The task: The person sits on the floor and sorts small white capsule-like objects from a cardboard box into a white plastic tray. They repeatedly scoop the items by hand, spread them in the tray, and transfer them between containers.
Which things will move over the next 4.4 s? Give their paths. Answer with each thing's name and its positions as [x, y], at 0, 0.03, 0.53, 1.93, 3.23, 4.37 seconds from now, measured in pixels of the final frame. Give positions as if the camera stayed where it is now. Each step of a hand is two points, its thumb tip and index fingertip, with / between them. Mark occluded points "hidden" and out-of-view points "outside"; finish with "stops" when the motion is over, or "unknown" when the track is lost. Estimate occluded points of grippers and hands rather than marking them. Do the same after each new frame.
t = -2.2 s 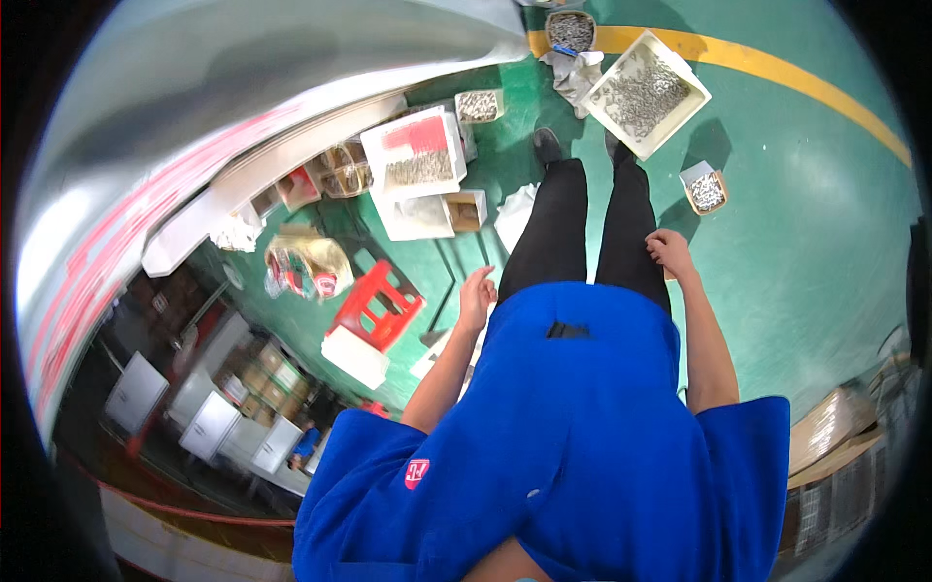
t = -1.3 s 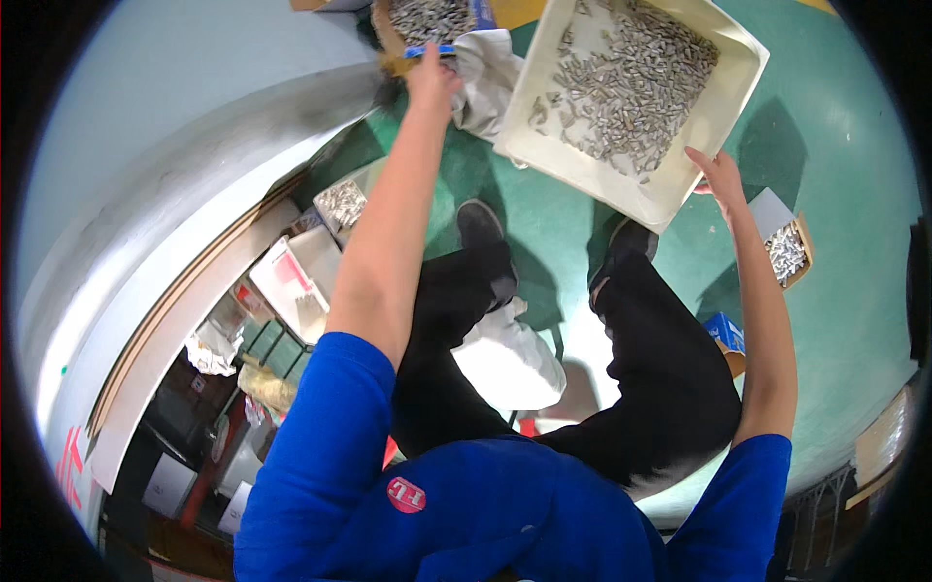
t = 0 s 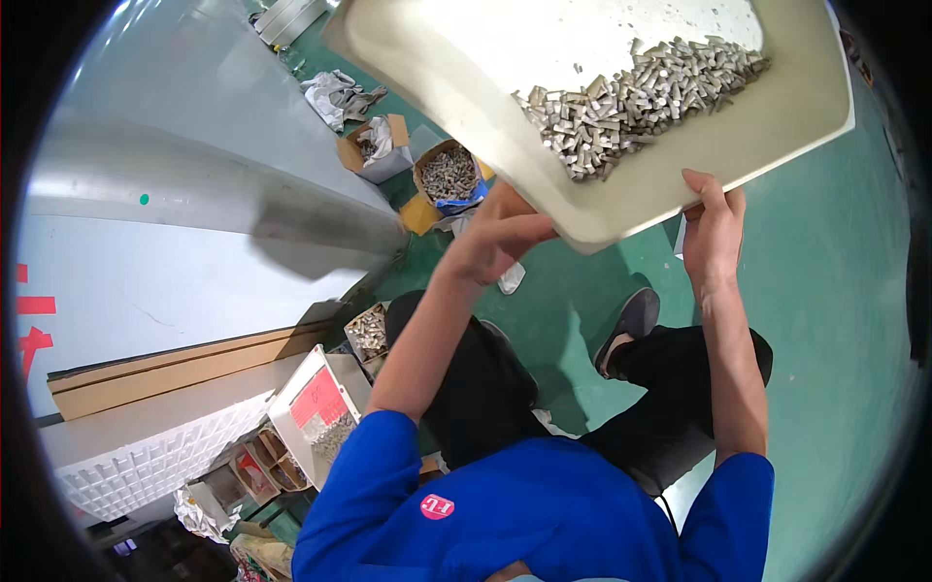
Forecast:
cream plastic tray: [604, 87] [595, 86] [579, 90] [583, 94] [588, 80] [528, 49]
left hand: [549, 212]/[557, 164] [551, 218]/[557, 168] [564, 212]/[558, 174] [569, 217]/[564, 175] [578, 205]/[573, 176] [544, 166]/[528, 163]
right hand: [703, 171]/[696, 168] [697, 172]/[690, 169] [681, 164]/[670, 162] [686, 167]/[684, 162] [680, 150]/[679, 147] [537, 119]/[540, 110]

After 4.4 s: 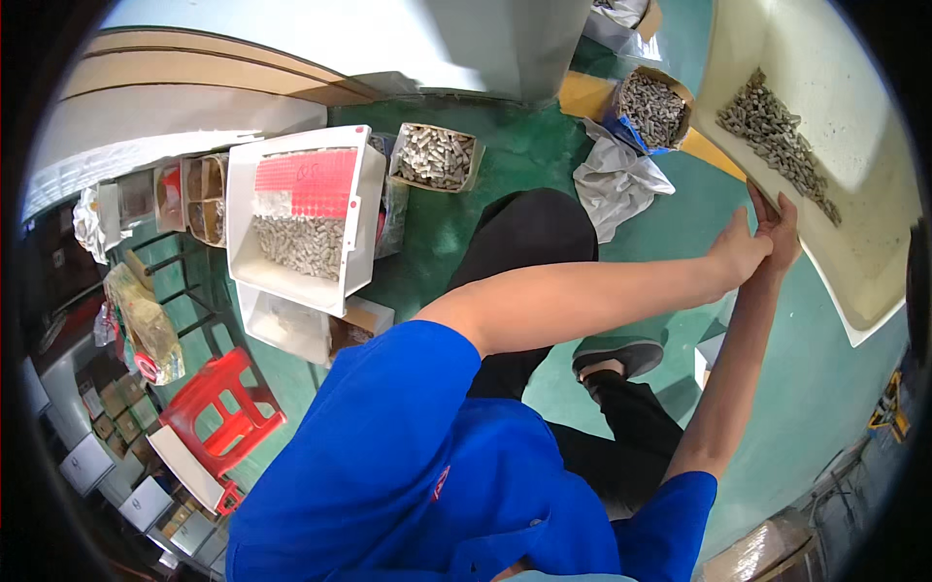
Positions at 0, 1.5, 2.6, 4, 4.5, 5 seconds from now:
cream plastic tray: [815, 145] [835, 316] [800, 131] [824, 310] [820, 310] [829, 274]
left hand: [765, 245]/[739, 206] [646, 58]/[643, 50] [677, 271]/[686, 258] [628, 72]/[629, 69] [628, 91]/[632, 89] [704, 37]/[709, 41]
right hand: [780, 196]/[780, 187] [814, 388]/[812, 363] [753, 165]/[758, 164] [808, 397]/[810, 375] [807, 408]/[809, 387] [824, 354]/[824, 334]

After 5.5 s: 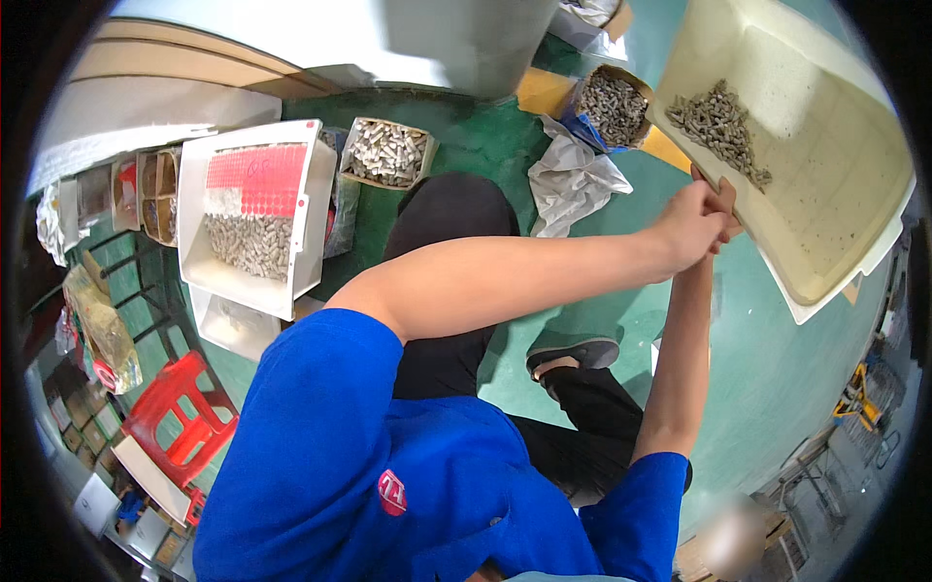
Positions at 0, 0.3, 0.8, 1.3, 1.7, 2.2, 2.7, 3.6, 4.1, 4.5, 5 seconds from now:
cream plastic tray: [786, 145] [764, 105] [762, 89] [762, 90] [754, 121] [689, 239] [631, 258] stops
left hand: [720, 218]/[716, 216] [769, 239]/[768, 241] [772, 228]/[774, 229] [771, 228]/[773, 229] [763, 227]/[763, 223] [724, 194]/[730, 199] [687, 348]/[687, 343] [667, 232]/[674, 226] [546, 138]/[538, 134] [509, 119]/[498, 118] [514, 121]/[502, 121]
right hand: [717, 183]/[726, 178] [704, 157]/[720, 159] [705, 160]/[726, 163] [709, 171]/[731, 172] [717, 196]/[739, 198] [661, 313]/[659, 300] [651, 333]/[640, 307] [753, 547]/[753, 545] [629, 478]/[634, 471] [619, 476]/[623, 468] [657, 395]/[667, 383]

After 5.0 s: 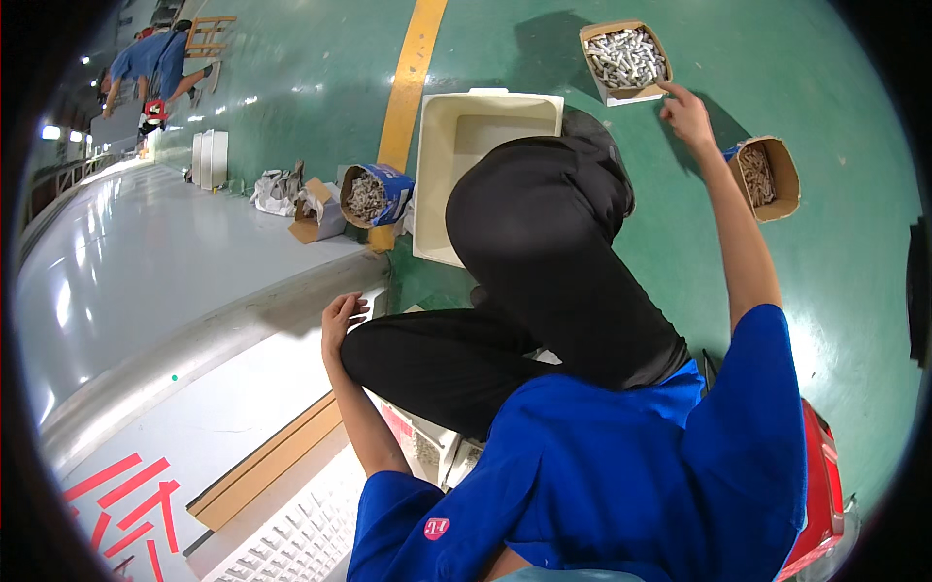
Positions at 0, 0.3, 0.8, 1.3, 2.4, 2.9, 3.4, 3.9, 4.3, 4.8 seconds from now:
cardboard box of white capsules: [626, 61] [629, 61] [660, 118] [666, 136] stops
right hand: [669, 102]/[657, 83] [652, 95]/[649, 84] [697, 153]/[691, 147] [673, 145]/[671, 127] [666, 106]/[674, 106] [662, 135]/[669, 134] [677, 121]/[679, 108] [672, 126]/[668, 114] [701, 165]/[704, 147] [677, 122]/[691, 115]

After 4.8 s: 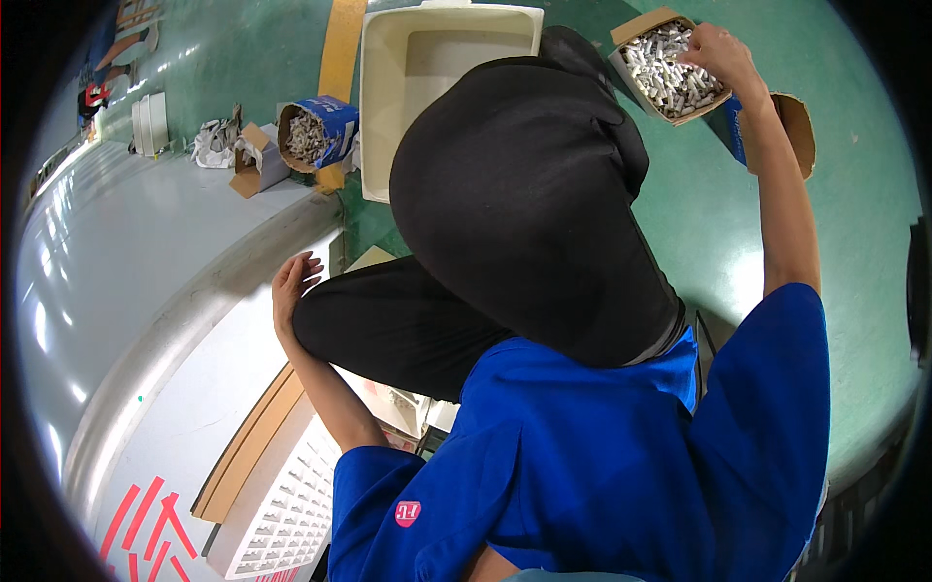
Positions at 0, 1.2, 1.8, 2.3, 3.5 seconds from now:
right hand: [681, 52]/[699, 48] [698, 62]/[706, 70] [698, 46]/[684, 34] [693, 59]/[680, 51] [684, 53]/[684, 44]

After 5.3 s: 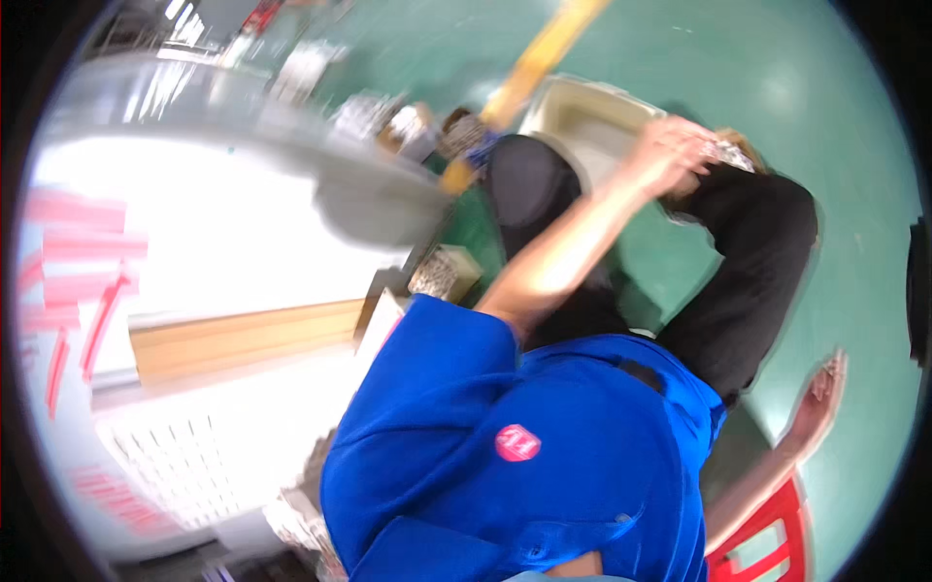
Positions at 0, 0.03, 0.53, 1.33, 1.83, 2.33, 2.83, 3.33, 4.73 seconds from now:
cream plastic tray: [590, 131] [590, 131] [590, 131] [590, 131] [590, 131] [590, 131] [590, 131] [590, 131] [545, 31]
cardboard box of white capsules: [732, 153] [732, 153] [732, 153] [732, 153] [732, 153] [723, 170] [723, 180] [734, 184] [734, 184]
left hand: [701, 145]/[709, 146] [696, 152]/[709, 157] [471, 238]/[478, 217] [407, 277]/[408, 271] [533, 75]/[535, 26] [710, 277]/[723, 251] [713, 297]/[737, 265] [708, 323]/[746, 293] [679, 306]/[707, 290]
right hand: [817, 352]/[816, 333] [840, 338]/[838, 315] [513, 232]/[481, 219] [801, 144]/[792, 115] [811, 223]/[813, 212] [749, 186]/[755, 176] [753, 163]/[759, 155] [680, 116]/[685, 97] [575, 42]/[571, 36]

